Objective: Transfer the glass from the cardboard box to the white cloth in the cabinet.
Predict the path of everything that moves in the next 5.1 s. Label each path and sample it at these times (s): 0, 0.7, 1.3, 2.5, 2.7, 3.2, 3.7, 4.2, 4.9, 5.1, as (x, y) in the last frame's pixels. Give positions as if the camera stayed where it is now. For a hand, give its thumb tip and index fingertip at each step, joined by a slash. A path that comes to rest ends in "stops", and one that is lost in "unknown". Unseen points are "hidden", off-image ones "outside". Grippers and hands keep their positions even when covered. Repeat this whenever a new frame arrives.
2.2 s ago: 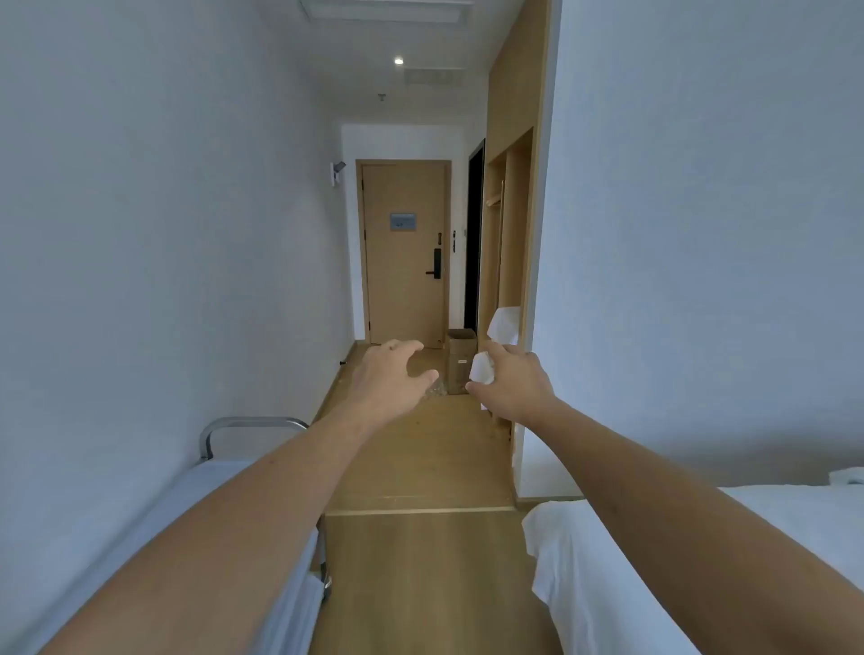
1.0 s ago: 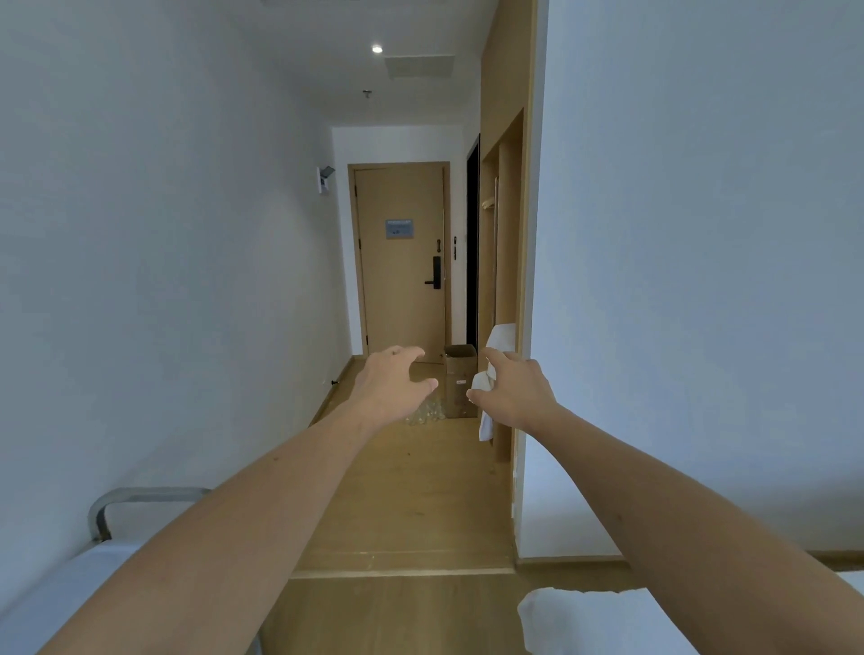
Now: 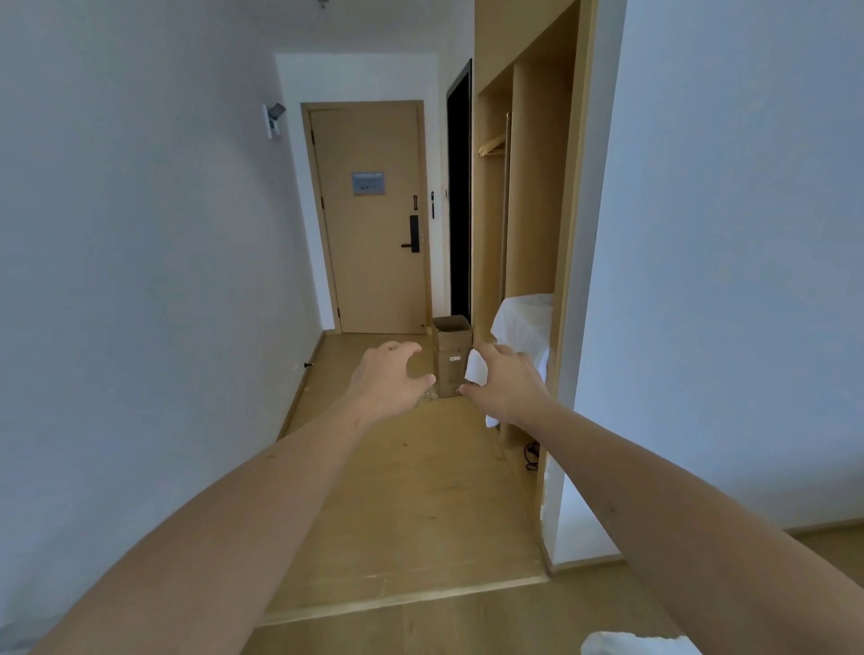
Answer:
left hand: (432, 373)/(417, 343) (443, 316)/(429, 297) (441, 308)/(428, 297) (406, 285)/(400, 277) (415, 278)/(409, 272) (426, 270)/(421, 264) (419, 262)/(416, 257) (428, 273)/(428, 271) (468, 290)/(471, 291) (475, 295)/(478, 295)
right hand: (462, 384)/(477, 345) (463, 323)/(471, 295) (460, 313)/(465, 294) (420, 285)/(426, 276) (426, 276)/(433, 266) (438, 271)/(442, 264) (430, 266)/(437, 260) (443, 278)/(452, 276) (478, 300)/(488, 302) (483, 306)/(494, 308)

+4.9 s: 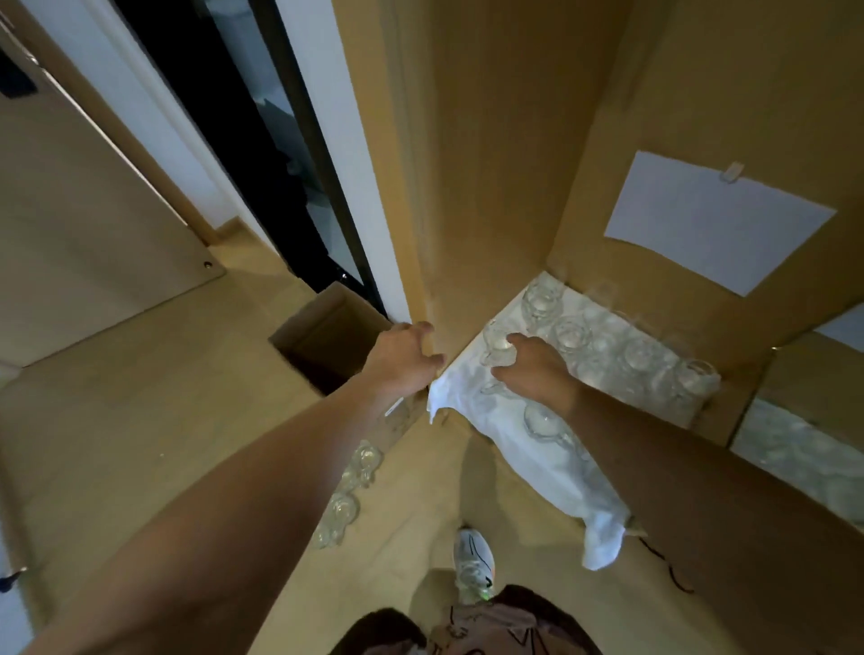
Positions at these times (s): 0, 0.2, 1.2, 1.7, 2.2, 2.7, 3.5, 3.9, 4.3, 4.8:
dimpled glass mug with handle: (545, 420) (545, 420) (545, 420) (545, 420) (545, 420) (544, 421) (544, 405) (561, 329) (590, 214) (634, 105)
tall clear glass tumbler: hidden hidden (613, 465) (613, 465) (613, 465) (614, 466) (616, 458) (640, 402) (699, 306) (836, 257)
left hand: (443, 353)/(432, 326) (467, 347)/(456, 321) (507, 386)/(516, 362) (530, 419)/(532, 385) (534, 436)/(531, 389) (538, 447)/(541, 392) (536, 427)/(546, 378) (553, 367)/(557, 304) (607, 248)/(582, 175) (714, 88)/outside
right hand: (491, 366)/(509, 337) (507, 370)/(530, 346) (537, 445)/(571, 442) (579, 469)/(619, 481) (583, 465)/(640, 486) (582, 457)/(630, 470) (583, 450)/(631, 467) (597, 390)/(657, 409) (649, 298)/(728, 298) (774, 177)/outside

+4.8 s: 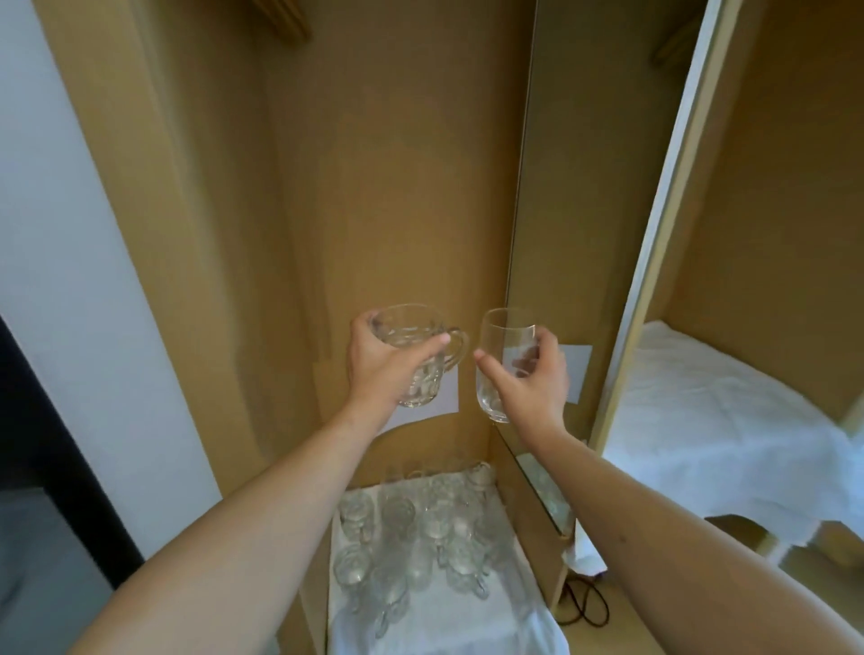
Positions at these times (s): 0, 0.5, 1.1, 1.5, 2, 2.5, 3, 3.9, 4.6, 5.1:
dimpled glass mug with handle: (413, 352) (572, 351) outside outside (750, 332) (679, 339) (639, 346) (609, 351) (568, 327) (558, 341)
tall clear glass tumbler: (508, 363) (685, 374) outside outside (846, 334) (757, 338) (690, 341) (643, 345) stops
left hand: (450, 338)/(388, 312) (625, 326)/(538, 288) outside/(815, 311) outside/(833, 317) (798, 316)/(717, 298) (713, 322)/(649, 314) (660, 332)/(614, 329) (645, 360)/(584, 351) (584, 331)/(550, 323) (568, 325)/(539, 323)
right hand: (479, 352)/(527, 329) (656, 350)/(697, 315) outside outside (822, 314)/(847, 306) (744, 321)/(755, 317) (672, 329)/(684, 323) (634, 361)/(644, 345) stops

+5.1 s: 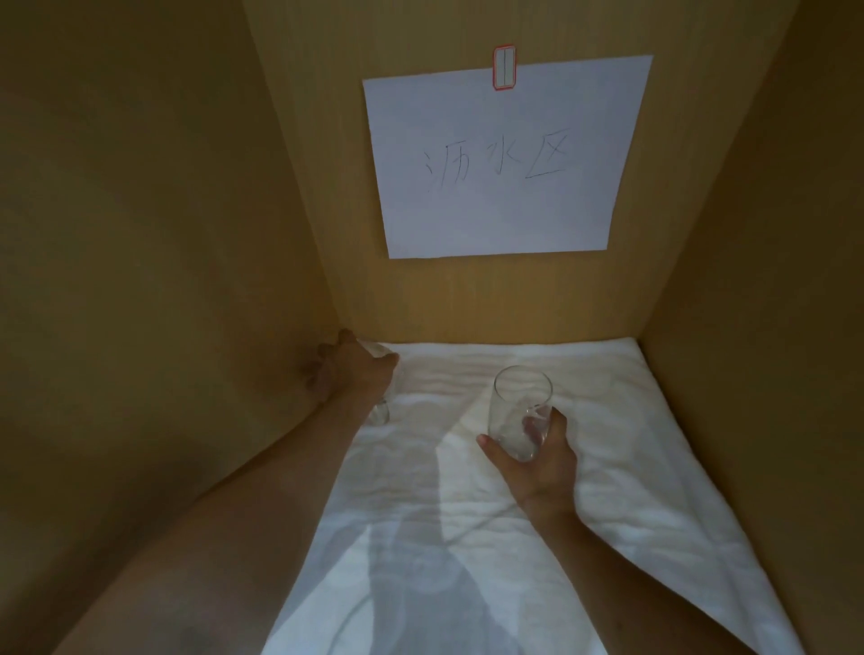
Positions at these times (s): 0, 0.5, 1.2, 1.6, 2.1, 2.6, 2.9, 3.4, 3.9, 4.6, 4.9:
dimpled glass mug with handle: (373, 378) (379, 364) (379, 353) (380, 352) (381, 350) (381, 348) (376, 354) stops
tall clear glass tumbler: (520, 412) (521, 412) (482, 369) (461, 352) (427, 343) stops
left hand: (396, 352)/(354, 340) (397, 349)/(354, 323) (399, 353)/(363, 333) (399, 354)/(361, 332) (399, 353)/(361, 328) (398, 352)/(364, 327) (391, 347)/(354, 314) (444, 392)/(426, 339) (489, 501)/(460, 421) outside/(277, 643) outside
right hand: (476, 439)/(530, 409) (477, 439)/(530, 410) (471, 417)/(507, 363) (482, 361)/(458, 318) (453, 341)/(414, 307) (436, 359)/(420, 287) (450, 379)/(455, 305) (470, 439)/(495, 363) (543, 547)/(576, 441) outside/(441, 628) outside

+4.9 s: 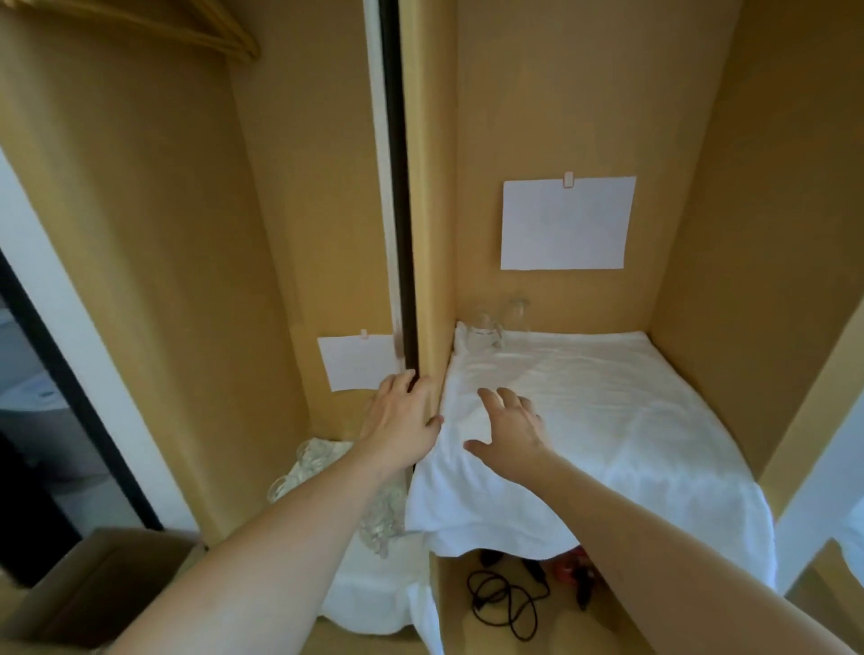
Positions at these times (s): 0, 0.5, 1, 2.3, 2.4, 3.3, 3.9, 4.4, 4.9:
dimpled glass mug with handle: hidden hidden hidden (299, 505) (299, 505) (301, 518) (297, 512) (245, 487) (221, 492)
dimpled glass mug with handle: hidden (376, 519) (376, 519) (376, 519) (376, 519) (372, 519) (351, 520) (321, 480) (312, 471)
left hand: (440, 413)/(428, 376) (303, 451)/(298, 412) (276, 484)/(265, 459) (299, 536)/(277, 528) (298, 536)/(276, 530) (303, 537)/(300, 546) (280, 536)/(285, 535) (222, 504)/(221, 514) (193, 511)/(191, 529)
right hand: (464, 440)/(483, 387) (343, 483)/(371, 438) (317, 525)/(342, 483) (359, 550)/(383, 537) (359, 551)/(384, 539) (358, 542)/(362, 548) (343, 532)/(346, 556) (307, 496)/(318, 504) (292, 496)/(314, 502)

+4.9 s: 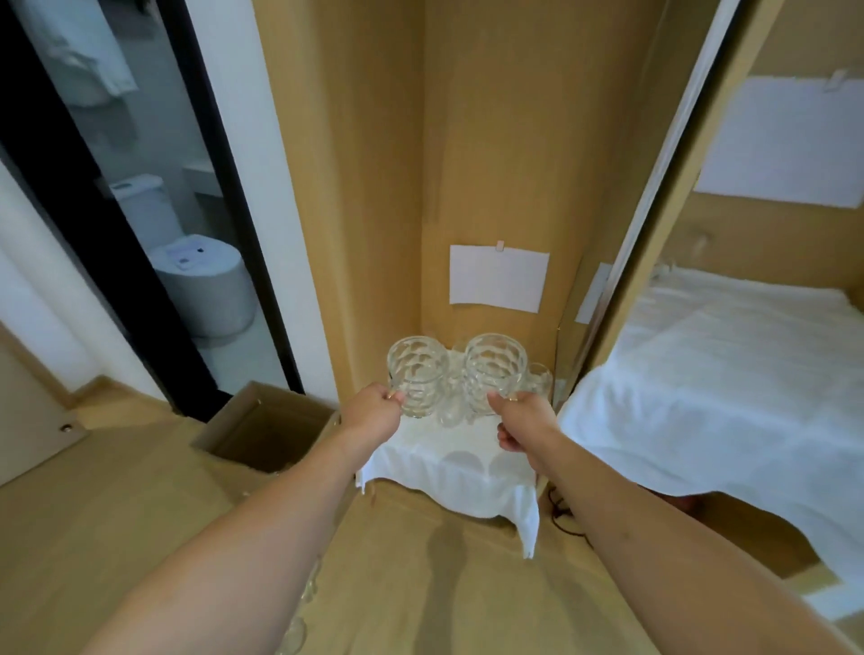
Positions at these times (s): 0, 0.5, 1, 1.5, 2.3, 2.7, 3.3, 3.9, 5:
dimpled glass mug with handle: (417, 374) (528, 400) (706, 423) (747, 364) (698, 306) (701, 294) (714, 289) (715, 287) (708, 301)
dimpled glass mug with handle: (494, 371) (632, 409) (863, 475) (861, 415) (789, 338) (778, 314) (765, 308) (768, 304) (773, 300)
left hand: (400, 386)/(397, 401) (512, 420)/(510, 439) (698, 443)/(696, 461) (743, 368)/(729, 388) (697, 305)/(679, 311) (703, 294)/(687, 303) (691, 288)/(682, 310) (718, 319)/(698, 293) (728, 298)/(718, 278)
right hand: (490, 391)/(501, 400) (644, 438)/(647, 458) outside outside (794, 342)/(786, 365) (785, 313)/(778, 341) (808, 312)/(786, 338) (761, 332)/(761, 313) (772, 319)/(766, 307)

